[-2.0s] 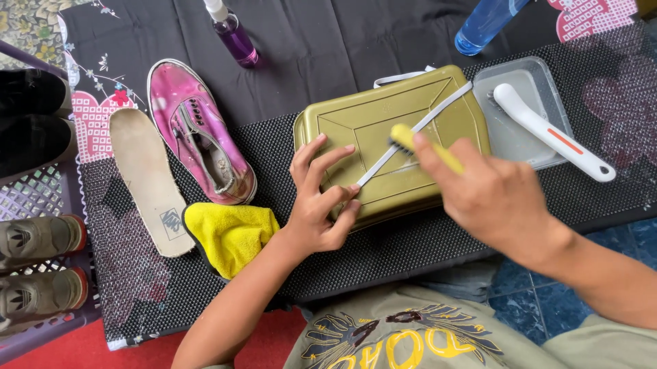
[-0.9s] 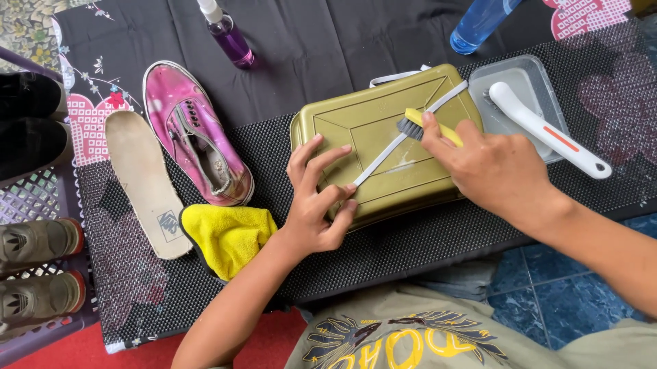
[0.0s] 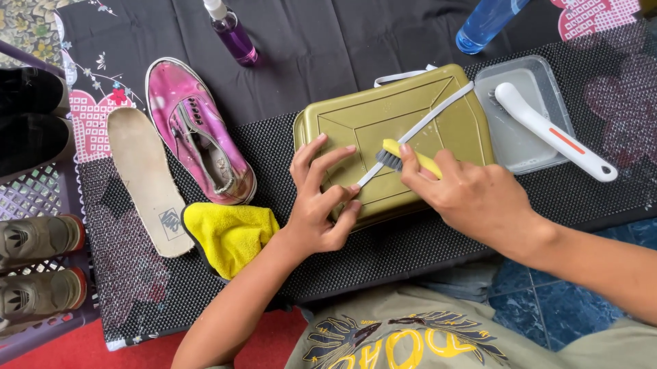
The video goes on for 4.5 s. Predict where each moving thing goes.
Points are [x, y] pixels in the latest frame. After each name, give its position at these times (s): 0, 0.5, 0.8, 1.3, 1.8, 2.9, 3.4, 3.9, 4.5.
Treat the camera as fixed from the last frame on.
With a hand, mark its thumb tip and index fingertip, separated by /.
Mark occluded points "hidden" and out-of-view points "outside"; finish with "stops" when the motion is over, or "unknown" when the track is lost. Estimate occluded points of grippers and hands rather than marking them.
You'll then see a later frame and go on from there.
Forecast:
yellow scrub brush: [414, 159] [437, 131] [424, 146] [408, 161] [439, 130] [410, 162] [442, 131] [405, 174] [406, 163]
white shoelace: [425, 120] [434, 112] [426, 120] [426, 120] [436, 111] [426, 120] [437, 111] [426, 121] [426, 120]
right hand: [436, 168]/[409, 145] [463, 145]/[437, 115] [449, 162]/[416, 127] [430, 174]/[405, 146] [460, 145]/[439, 113] [436, 174]/[409, 147] [464, 145]/[442, 113] [431, 185]/[401, 152] [422, 166]/[409, 148]

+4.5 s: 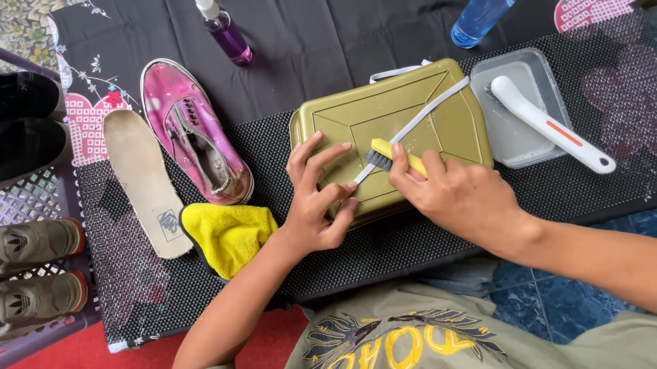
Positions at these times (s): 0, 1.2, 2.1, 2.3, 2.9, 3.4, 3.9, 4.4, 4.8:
yellow scrub brush: [401, 159] [544, 123] [518, 131] stops
right hand: [418, 161]/[404, 143] [550, 137]/[557, 111] [524, 143]/[524, 122] stops

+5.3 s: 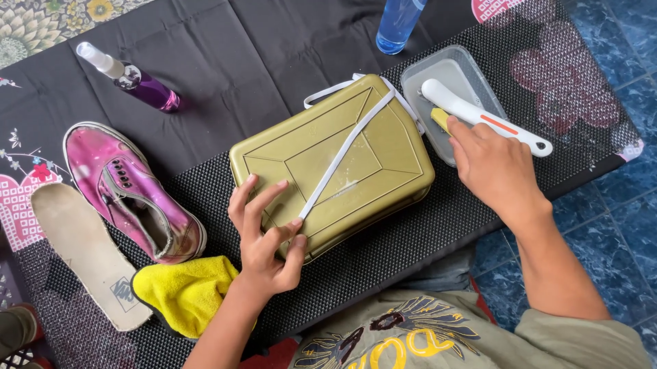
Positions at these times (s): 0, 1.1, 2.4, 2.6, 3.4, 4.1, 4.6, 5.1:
yellow scrub brush: [452, 129] [445, 127] [444, 128] [461, 132] [498, 154] [504, 153] [501, 156] [498, 159]
right hand: [458, 141]/[455, 118] [454, 139]/[447, 115] [447, 136]/[440, 119] [471, 144]/[468, 122] [504, 162]/[511, 143] [505, 161]/[511, 144] [538, 158]/[552, 144] [498, 170]/[506, 153]

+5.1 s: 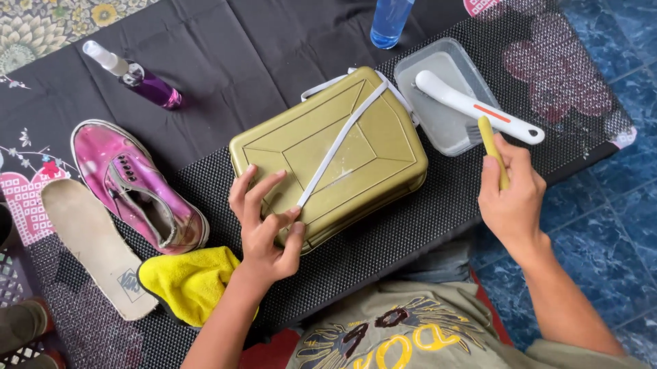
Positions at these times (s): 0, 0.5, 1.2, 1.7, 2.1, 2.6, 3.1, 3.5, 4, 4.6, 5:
yellow scrub brush: [492, 150] [428, 155] [346, 167] [366, 134] [351, 153] [335, 182] [354, 147] [365, 133] [360, 142] [334, 183] [353, 149]
right hand: [492, 161]/[499, 143] [440, 168]/[431, 141] [372, 176]/[340, 153] [393, 141]/[361, 119] [382, 162]/[339, 134] [359, 186]/[325, 169] [381, 152]/[347, 133] [391, 138]/[361, 119] [385, 151]/[351, 124] [362, 186]/[329, 171] [378, 153]/[349, 137]

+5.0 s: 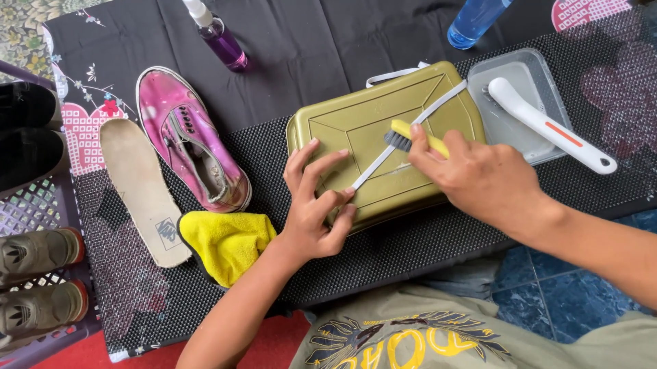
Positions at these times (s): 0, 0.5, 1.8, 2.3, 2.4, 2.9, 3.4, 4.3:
yellow scrub brush: [421, 139] [444, 117] [427, 131] [440, 127] [432, 137] [402, 164] [435, 123] [428, 144]
white shoelace: [421, 118] [416, 122] [424, 112] [411, 127] [425, 115] [417, 119] [429, 106] [418, 115]
left hand: [353, 209]/[349, 198] [351, 208]/[349, 198] [353, 208]/[348, 200] [352, 208]/[350, 198] [351, 208]/[351, 197] [352, 209]/[351, 197] [350, 210]/[356, 190] [351, 209]/[363, 180]
right hand: [445, 148]/[420, 126] [467, 131]/[440, 100] [455, 142]/[427, 115] [463, 146]/[437, 109] [456, 156]/[429, 118] [431, 174]/[400, 148] [463, 135]/[436, 107] [449, 157]/[426, 125]

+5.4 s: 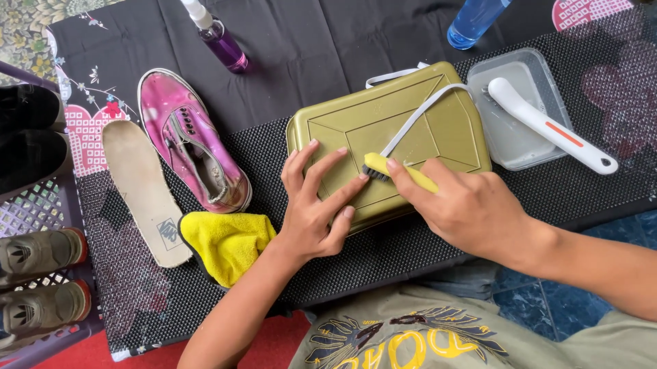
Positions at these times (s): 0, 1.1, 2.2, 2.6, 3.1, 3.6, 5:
yellow scrub brush: [400, 173] [431, 134] [417, 142] [428, 125] [400, 165] [413, 149] [404, 155]
white shoelace: [416, 116] [422, 113] [419, 116] [426, 106] [416, 118] stops
right hand: [425, 186]/[394, 156] [454, 148]/[425, 119] [445, 150]/[416, 127] [452, 139]/[424, 110] [426, 175]/[398, 153] [439, 155]/[414, 134] [423, 156]/[408, 139]

